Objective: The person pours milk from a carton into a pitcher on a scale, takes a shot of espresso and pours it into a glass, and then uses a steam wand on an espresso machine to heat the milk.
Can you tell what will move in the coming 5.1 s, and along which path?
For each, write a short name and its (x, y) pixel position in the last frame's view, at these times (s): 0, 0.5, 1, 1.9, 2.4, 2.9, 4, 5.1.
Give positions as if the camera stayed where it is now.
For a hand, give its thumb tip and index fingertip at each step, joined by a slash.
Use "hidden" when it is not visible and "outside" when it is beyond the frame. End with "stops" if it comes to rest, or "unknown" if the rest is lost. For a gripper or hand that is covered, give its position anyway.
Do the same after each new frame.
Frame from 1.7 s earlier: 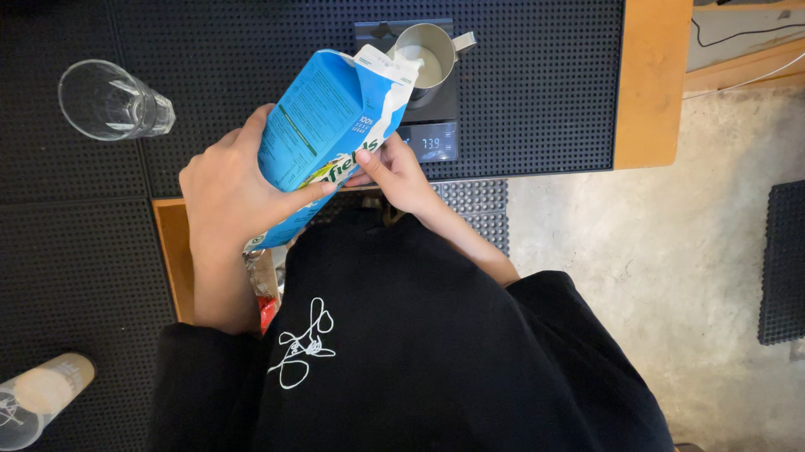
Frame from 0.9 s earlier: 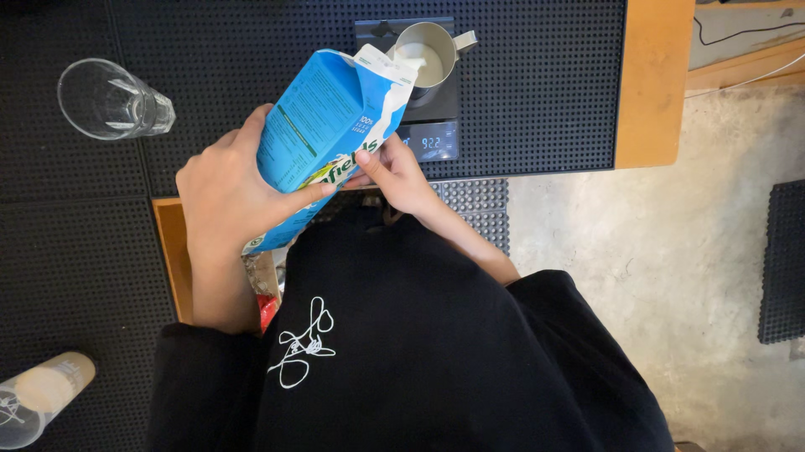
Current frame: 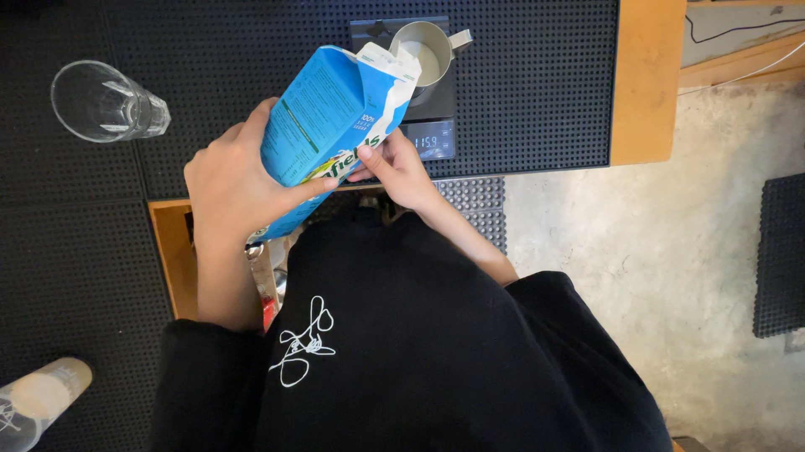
blue and white milk carton: (332, 133) (329, 135) (329, 134) (332, 134) (335, 126) (325, 114) (298, 111) (402, 197)
left hand: (331, 185)/(269, 103) (331, 187)/(269, 105) (329, 187)/(267, 104) (331, 187)/(268, 105) (336, 185)/(274, 102) (343, 168)/(277, 103) (343, 147)/(240, 81) (414, 226)/(371, 170)
right hand: (363, 148)/(358, 126) (363, 150)/(357, 128) (363, 149)/(356, 128) (363, 149)/(357, 129) (363, 145)/(362, 120) (353, 147)/(362, 110) (335, 98)/(328, 88) (424, 135)/(433, 115)

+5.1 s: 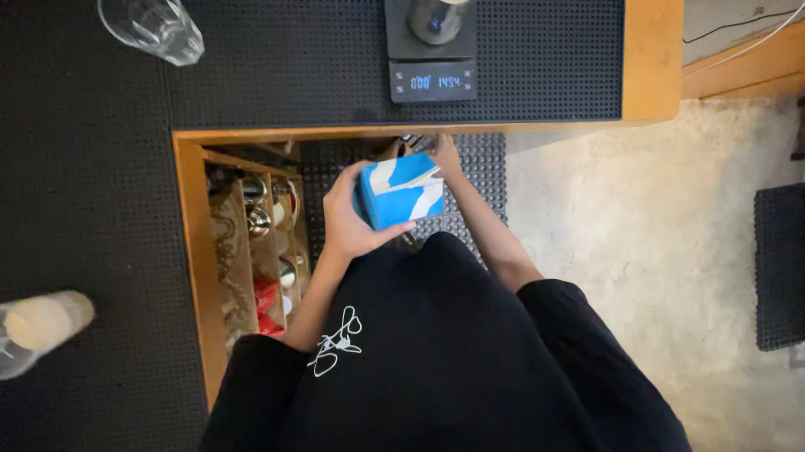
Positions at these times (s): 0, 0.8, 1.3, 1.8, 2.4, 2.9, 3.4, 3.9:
blue and white milk carton: (400, 192) (424, 227) (477, 171) hidden hidden hidden hidden hidden
steel milk pitcher: (436, 18) (436, 18) (436, 18) (436, 18) (436, 18) (436, 18) (438, 110) (523, 90)
clear drinking glass: (153, 25) (153, 25) (153, 25) (153, 25) (153, 25) (153, 25) (176, 78) (371, 105)
mini fridge door: hidden (520, 157) (567, 201) (557, 232) (537, 219) (518, 204) hidden hidden
left hand: (411, 221)/(371, 165) (438, 246)/(397, 209) (478, 188)/(465, 156) (482, 147)/(472, 125) (468, 175)/(457, 159) (343, 218)/(335, 215) (217, 99)/(125, 101) (388, 137)/(340, 88)
right hand: (423, 141)/(432, 122) (505, 229)/(496, 229) (563, 226)/(573, 214) (530, 242)/(536, 231) (513, 250)/(528, 230) (492, 208)/(492, 208) (500, 56)/(493, 67) (583, 77)/(571, 94)

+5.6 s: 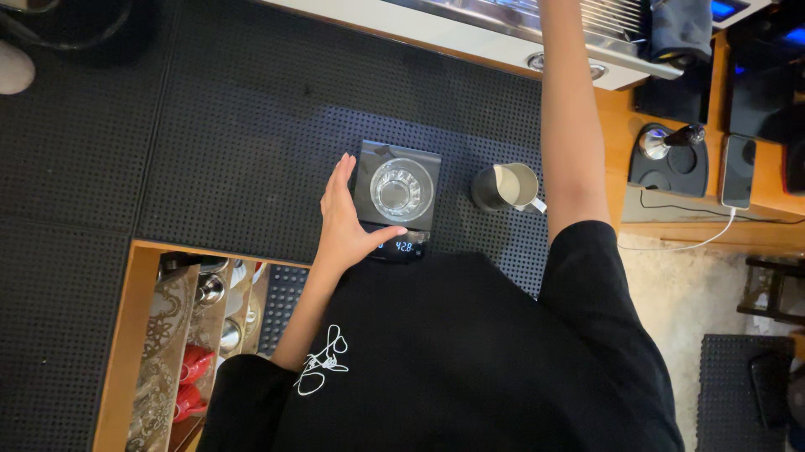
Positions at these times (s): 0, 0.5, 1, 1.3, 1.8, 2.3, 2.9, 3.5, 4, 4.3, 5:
small metal espresso cup: hidden hidden hidden (495, 209) (487, 224) (488, 232) (502, 240) (489, 237) (496, 242) (505, 239) (494, 238)
left hand: (402, 231)/(346, 159) (402, 235)/(355, 164) (383, 244)/(355, 196) (375, 230)/(365, 217) (382, 229)/(372, 210) (381, 233)/(369, 213) stops

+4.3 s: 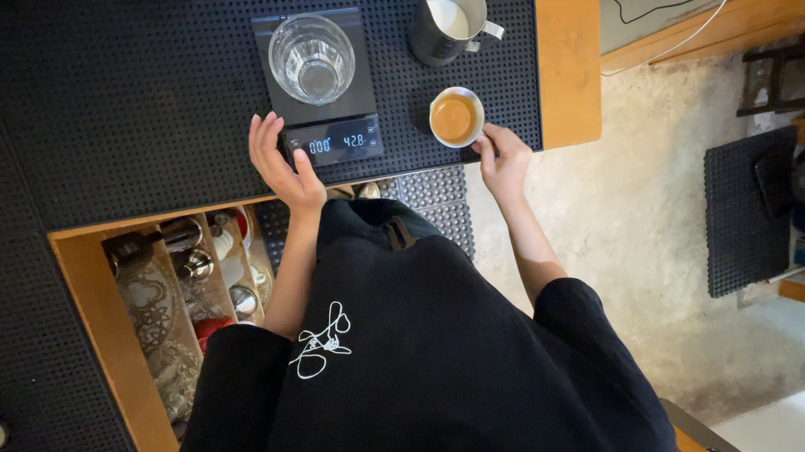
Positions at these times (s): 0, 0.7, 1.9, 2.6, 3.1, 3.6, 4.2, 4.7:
small metal espresso cup: (457, 117) (444, 119) (449, 120) (452, 124) (447, 123) (440, 125) (455, 124) (443, 125)

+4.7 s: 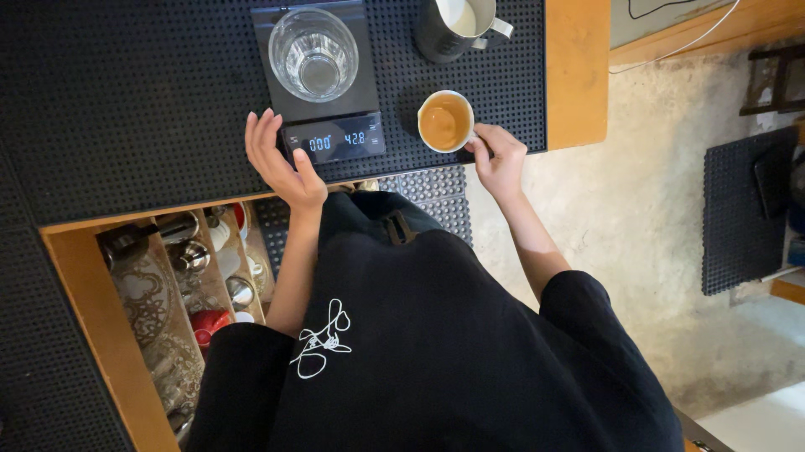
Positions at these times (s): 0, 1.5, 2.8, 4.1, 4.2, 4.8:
small metal espresso cup: (445, 122) (449, 124) (449, 131) (384, 44) (379, 43) (391, 38)
left hand: (300, 146)/(275, 117) (302, 152)/(277, 123) (402, 170)/(394, 142) (301, 140)/(271, 109) stops
right hand: (476, 136)/(474, 128) (480, 139)/(478, 132) (479, 148)/(476, 140) (439, 34)/(436, 24) (435, 36)/(431, 25) (446, 35)/(440, 29)

